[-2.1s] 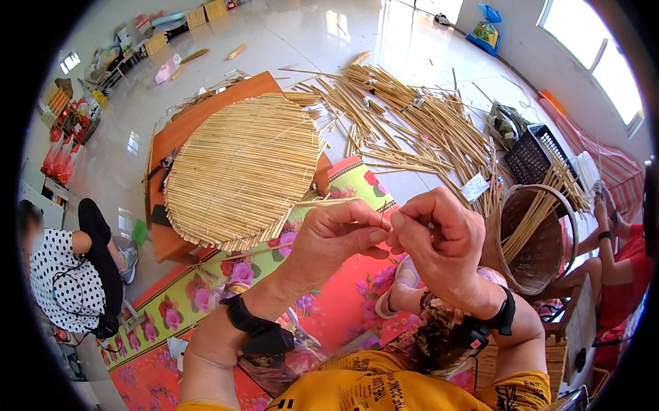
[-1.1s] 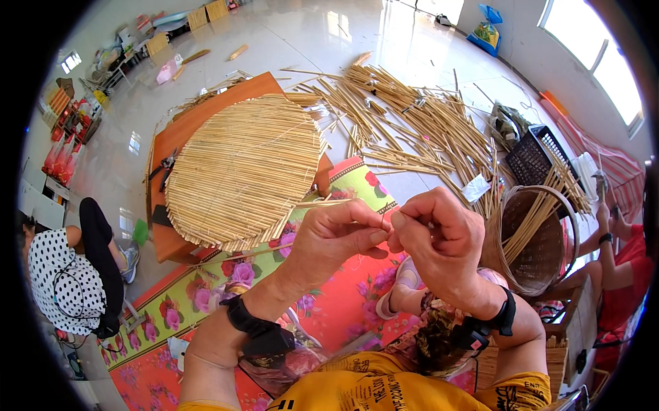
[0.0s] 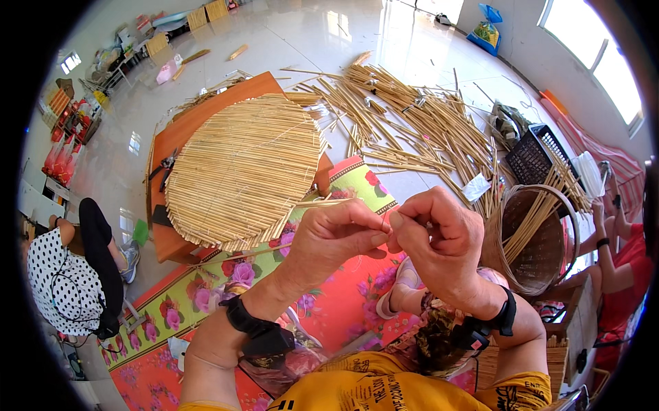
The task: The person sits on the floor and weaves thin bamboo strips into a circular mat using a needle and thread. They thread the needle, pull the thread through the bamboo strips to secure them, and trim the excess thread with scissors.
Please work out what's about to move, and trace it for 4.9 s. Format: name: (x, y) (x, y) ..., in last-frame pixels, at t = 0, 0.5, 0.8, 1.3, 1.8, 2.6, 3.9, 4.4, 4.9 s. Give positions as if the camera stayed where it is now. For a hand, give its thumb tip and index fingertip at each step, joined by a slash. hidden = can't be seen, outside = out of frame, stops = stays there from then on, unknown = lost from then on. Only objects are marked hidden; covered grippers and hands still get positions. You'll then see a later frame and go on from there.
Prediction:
metal sewing needle: (385, 220) (386, 220) (363, 198) (348, 193) (355, 203) (357, 210) (385, 218) stops
long white thread: (390, 225) (390, 226) (372, 303) (358, 313) (375, 235) (361, 230) (392, 219) stops
left hand: (379, 236)/(386, 226) (379, 235)/(385, 226) (365, 220)/(367, 216) (350, 216)/(352, 215) (348, 235)/(357, 207) (352, 227)/(354, 225) (381, 235)/(390, 226) stops
right hand: (395, 220)/(405, 220) (393, 226)/(402, 225) (442, 379)/(421, 376) (498, 374)/(403, 382) (380, 235)/(386, 233) (365, 240)/(368, 233) (397, 218)/(406, 219) stops

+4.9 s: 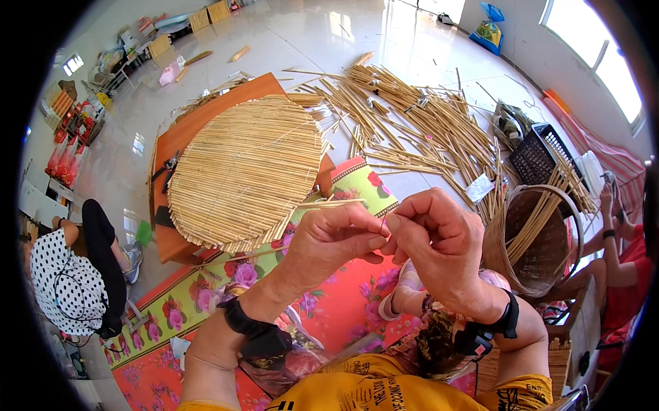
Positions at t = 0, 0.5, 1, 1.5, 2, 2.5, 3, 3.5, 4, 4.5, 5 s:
metal sewing needle: (383, 222) (383, 221) (382, 219) (379, 211) (382, 222) (356, 333) outside hidden hidden hidden hidden
long white thread: (387, 222) (388, 219) (384, 219) (378, 222) (387, 222) (350, 320) outside (311, 403) (309, 371) (318, 367) (334, 395)
left hand: (378, 239)/(386, 232) (379, 240)/(388, 230) (376, 238)/(385, 229) (372, 232)/(381, 224) (369, 246)/(378, 217) (346, 335)/(347, 335) outside (281, 370)/(284, 367) (291, 346)/(293, 346) (300, 331)/(304, 335) (287, 340)/(294, 339)
right hand: (393, 220)/(400, 220) (395, 218)/(400, 217) (390, 220)/(394, 210) (387, 221)/(390, 204) (402, 219)/(388, 198) (366, 339)/(366, 335) outside outside outside (353, 408)/outside outside

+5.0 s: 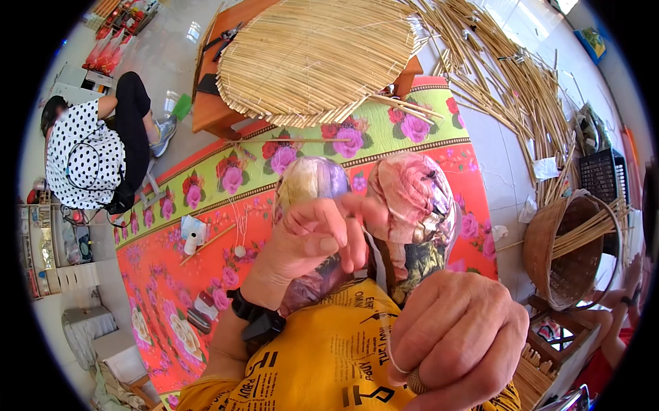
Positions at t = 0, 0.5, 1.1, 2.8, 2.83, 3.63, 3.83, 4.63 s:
metal sewing needle: hidden (362, 209) (363, 209) (368, 195) (370, 194) (374, 190) (374, 193) (374, 197)
long white thread: (389, 344) (373, 249) (370, 243) (363, 225) (362, 223) (369, 213) (370, 219) (370, 233)
left hand: (332, 239)/(340, 241) (355, 224)/(359, 220) (358, 222)/(362, 205) (340, 183)/(347, 188) (341, 185)/(348, 188) (369, 201)/(372, 197) (373, 203)/(372, 201) (367, 212)/(373, 204)
right hand: outside/(424, 403) (372, 203)/(367, 205) (370, 214)/(369, 213) (374, 198)/(377, 201) (375, 197)/(378, 201) (381, 195)/(386, 197) (379, 200)/(383, 202) (378, 205)/(380, 206)

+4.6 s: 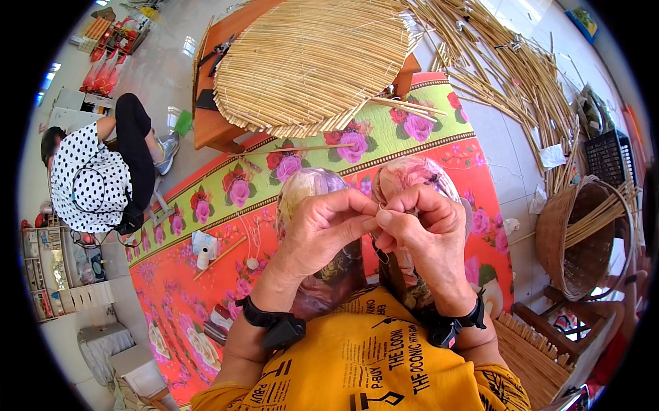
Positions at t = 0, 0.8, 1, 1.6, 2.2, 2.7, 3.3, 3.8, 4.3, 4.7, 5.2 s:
metal sewing needle: (379, 209) (379, 209) (380, 210) (379, 207) (378, 203) (374, 215) (367, 220) (360, 257) (434, 191) (451, 139) (537, 76)
long white thread: (378, 245) (379, 246) (379, 246) (378, 244) (378, 241) (372, 238) (369, 248) (371, 269) (383, 230) (398, 234) (408, 200)
left hand: (374, 223)/(379, 214) (374, 223)/(379, 215) (372, 225)/(379, 215) (372, 223)/(379, 213) (374, 220)/(379, 211) (367, 214)/(368, 205) (358, 218)/(359, 213) (367, 213)/(373, 220) (329, 233)/(341, 246) (340, 283)/(346, 289) (274, 309)/(287, 302)
right hand: (384, 216)/(386, 217) (383, 215)/(388, 218) (382, 216)/(388, 219) (385, 213)/(387, 215) (383, 207)/(385, 204) (379, 218)/(377, 221) (372, 226)/(376, 231) (375, 288)/(374, 275) (466, 177)/(450, 176) (456, 131)/(434, 157) (539, 73)/(535, 83)

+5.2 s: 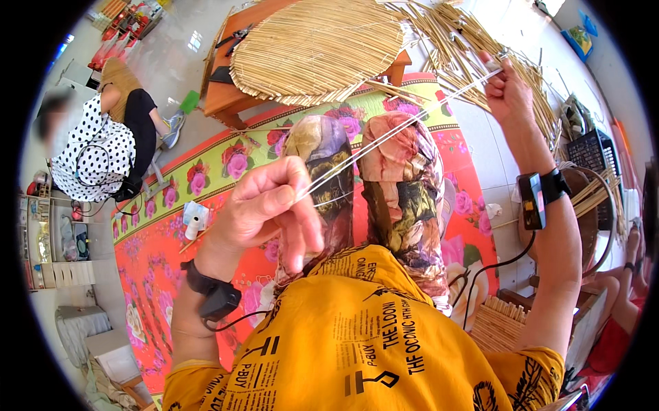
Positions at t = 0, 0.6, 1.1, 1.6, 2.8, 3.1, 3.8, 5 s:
metal sewing needle: (505, 61) (562, 85) (568, 100) hidden hidden (370, 113) (381, 140) hidden
long white thread: (396, 132) (375, 119) (357, 145) (356, 176) (323, 97) (364, 108) (334, 124) (364, 106)
left hand: (286, 182)/(294, 192) (197, 188)/(204, 197) (203, 205)/(206, 209) (171, 214)/(174, 218) (296, 126)/(298, 119) (345, 106)/(347, 102) (296, 110)/(296, 115) (337, 115)/(342, 84)
right hand: (507, 58)/(503, 66) (560, 83)/(555, 82) (567, 105)/(565, 108) (593, 152)/(589, 148) (396, 96)/(381, 93) (383, 122)/(380, 127) (388, 132)/(387, 133) (347, 97)/(346, 101)

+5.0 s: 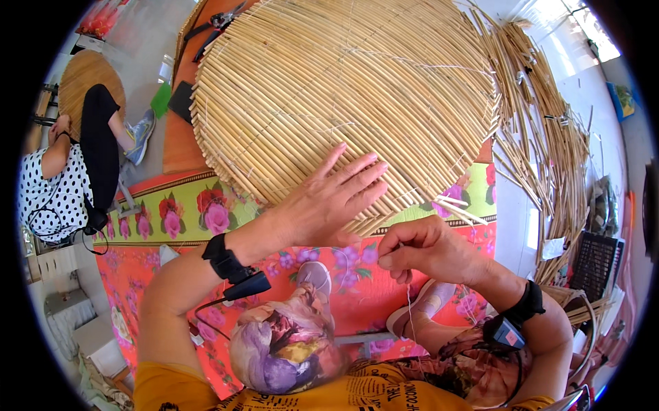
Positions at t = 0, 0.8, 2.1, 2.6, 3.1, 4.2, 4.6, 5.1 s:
long white thread: (409, 298) (417, 258) (410, 255) (409, 254) (406, 253) (409, 256) (408, 256) (415, 258)
left hand: (359, 241)/(380, 187) (335, 145)/(328, 145) (346, 149)/(344, 144) (347, 149)/(347, 142) (349, 148)/(347, 142) (346, 140)/(342, 139) stops
right hand: (386, 260)/(382, 263) (364, 141)/(364, 148) (388, 112)/(386, 114) (364, 137)/(363, 136) (363, 146)/(361, 141) (377, 156)/(384, 156) (368, 169)/(372, 170) (357, 138)/(359, 136)

